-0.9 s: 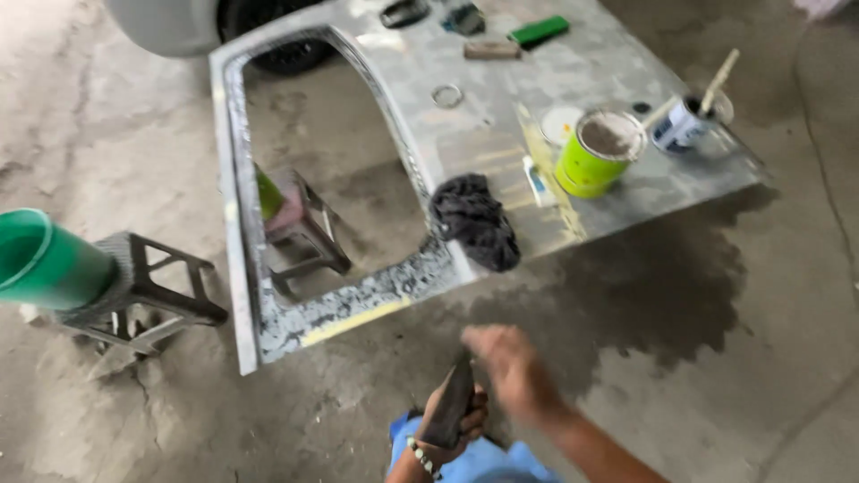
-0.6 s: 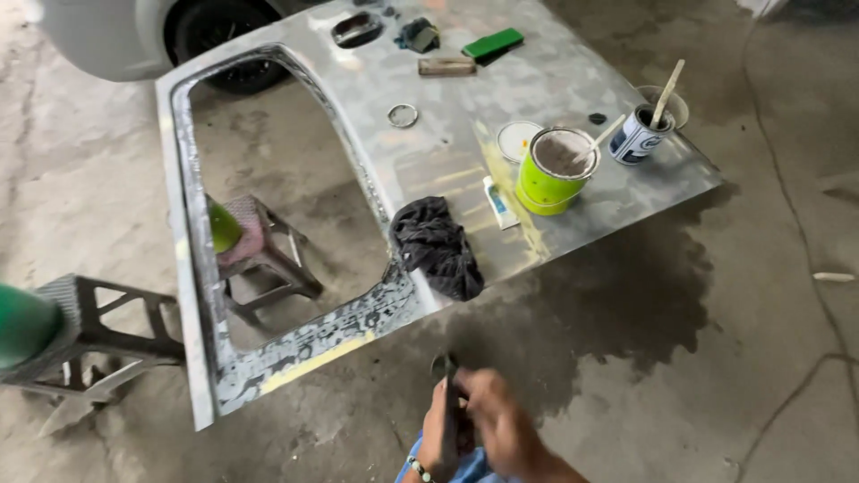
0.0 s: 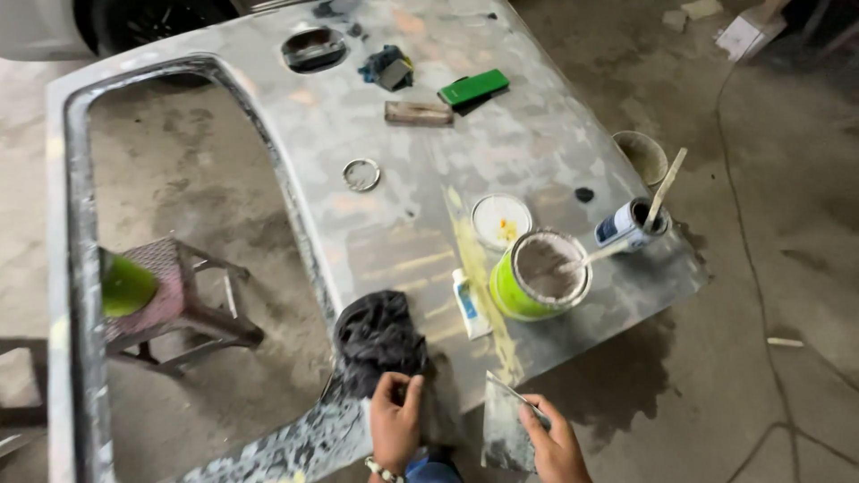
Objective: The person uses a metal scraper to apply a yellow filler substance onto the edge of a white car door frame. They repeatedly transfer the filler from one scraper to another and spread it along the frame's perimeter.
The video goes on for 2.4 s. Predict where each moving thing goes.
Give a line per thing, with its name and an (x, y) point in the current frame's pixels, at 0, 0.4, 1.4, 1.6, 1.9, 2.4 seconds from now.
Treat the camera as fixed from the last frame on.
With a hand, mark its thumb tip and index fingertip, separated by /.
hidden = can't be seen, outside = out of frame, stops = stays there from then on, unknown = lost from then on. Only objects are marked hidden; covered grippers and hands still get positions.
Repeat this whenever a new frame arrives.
black cloth rag: (378, 342) (378, 342) (378, 342) (378, 342) (360, 332) (380, 382)
mottled grey metal scraper: (507, 425) (486, 375) (553, 328) (546, 319) (549, 313) (542, 295)
dark metal scraper: (435, 407) (458, 367) (548, 329) (547, 321) (551, 314) (543, 297)
left hand: (428, 381)/(424, 391) (457, 355)/(447, 368) (562, 341)/(547, 332) (458, 346)/(443, 344) (387, 342)/(327, 320) (355, 367)/(339, 359)
right hand: (519, 406)/(515, 410) (493, 363)/(491, 359) (556, 319)/(546, 316) (556, 300)/(548, 293) (558, 289)/(550, 283) (556, 278)/(550, 274)

